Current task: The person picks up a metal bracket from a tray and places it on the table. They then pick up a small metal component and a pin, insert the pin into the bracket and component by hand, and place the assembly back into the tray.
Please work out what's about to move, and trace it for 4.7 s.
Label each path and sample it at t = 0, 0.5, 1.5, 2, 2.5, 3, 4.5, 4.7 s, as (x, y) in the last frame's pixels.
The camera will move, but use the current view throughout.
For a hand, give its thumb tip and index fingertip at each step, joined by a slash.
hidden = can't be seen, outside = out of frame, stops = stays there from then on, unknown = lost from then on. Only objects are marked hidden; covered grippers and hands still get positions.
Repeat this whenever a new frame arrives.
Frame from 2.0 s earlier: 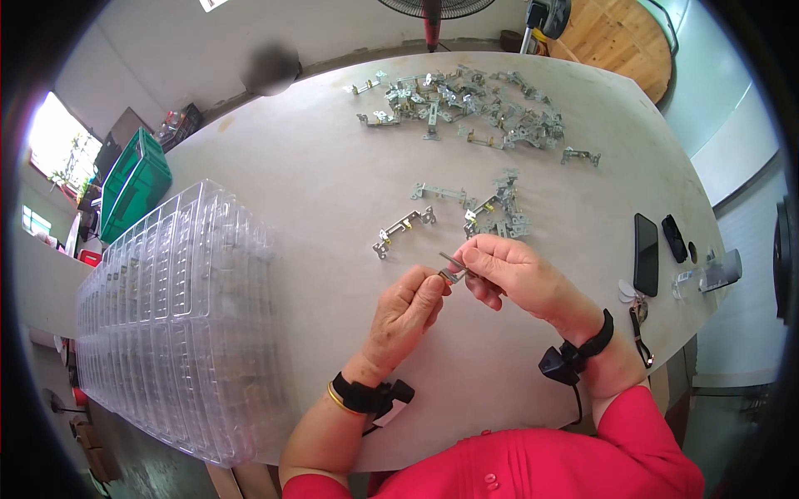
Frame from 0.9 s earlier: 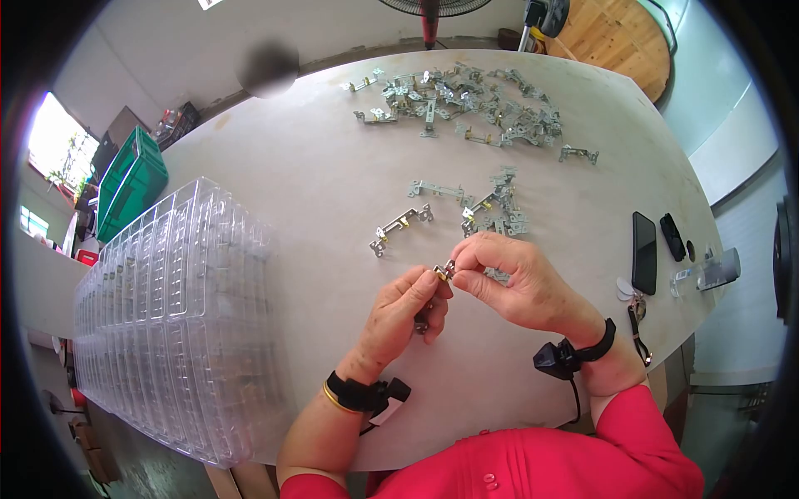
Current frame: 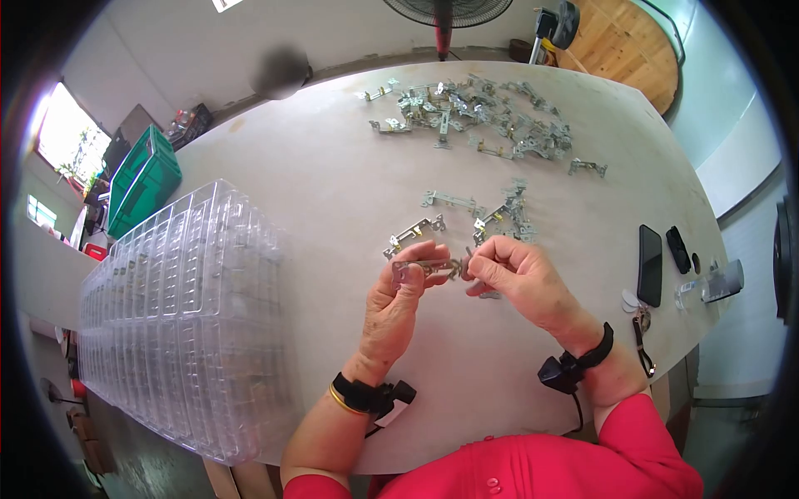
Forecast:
silver metal bracket: (428, 267) (429, 293) (445, 297) (445, 294) (449, 286) (454, 279) (455, 285) (458, 290)
thin metal pin tool: (469, 253) (456, 277) (444, 295) (458, 277) (457, 276) hidden (459, 276) (463, 279)
left hand: (412, 266)/(431, 242) (429, 275)/(447, 273) (431, 294)/(450, 263) (457, 298)/(457, 272) (460, 292)/(457, 277) (448, 285)/(461, 282) (440, 283)/(457, 282) (445, 287)/(461, 288)
right hand: (474, 258)/(469, 266) (467, 283)/(469, 288) (453, 307)/(454, 288) (468, 291)/(470, 285) (469, 282)/(472, 287) (490, 248)/(489, 256) (474, 266)/(459, 277) (471, 264)/(466, 282)

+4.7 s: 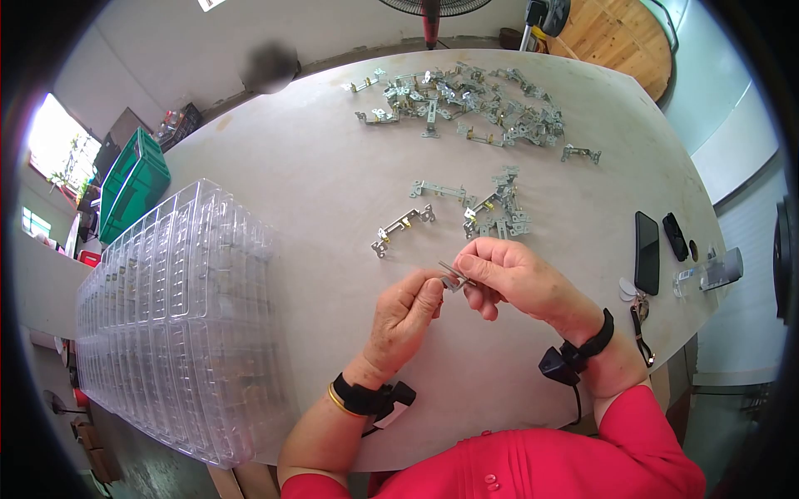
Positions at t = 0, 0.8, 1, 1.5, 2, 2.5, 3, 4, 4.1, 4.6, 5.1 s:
silver metal bracket: (449, 283) (457, 286) (422, 290) (420, 288) (410, 279) (438, 267) (438, 280) (448, 258) (446, 255) (454, 257) (454, 254)
thin metal pin tool: (454, 272) (457, 262) (458, 259) (460, 252) (453, 265) (454, 251) (452, 262) (461, 250) (456, 252) (460, 258) (450, 271)
left hand: (435, 280)/(453, 281) (444, 285)/(461, 289) (414, 264)/(440, 265) (410, 262)/(439, 263) (392, 254)/(421, 251) (428, 272)/(437, 259) (449, 286)/(443, 263) (444, 284)/(440, 269) (441, 281)/(436, 264) stops
right hand: (462, 256)/(458, 275) (482, 243)/(487, 254) (478, 249)/(482, 251) (470, 257)/(473, 260) (464, 269)/(467, 272) (465, 254)/(464, 257) (463, 261)/(464, 266) (477, 253)/(476, 251) (476, 257)/(475, 255) (469, 266)/(472, 263) (464, 277)/(468, 276)

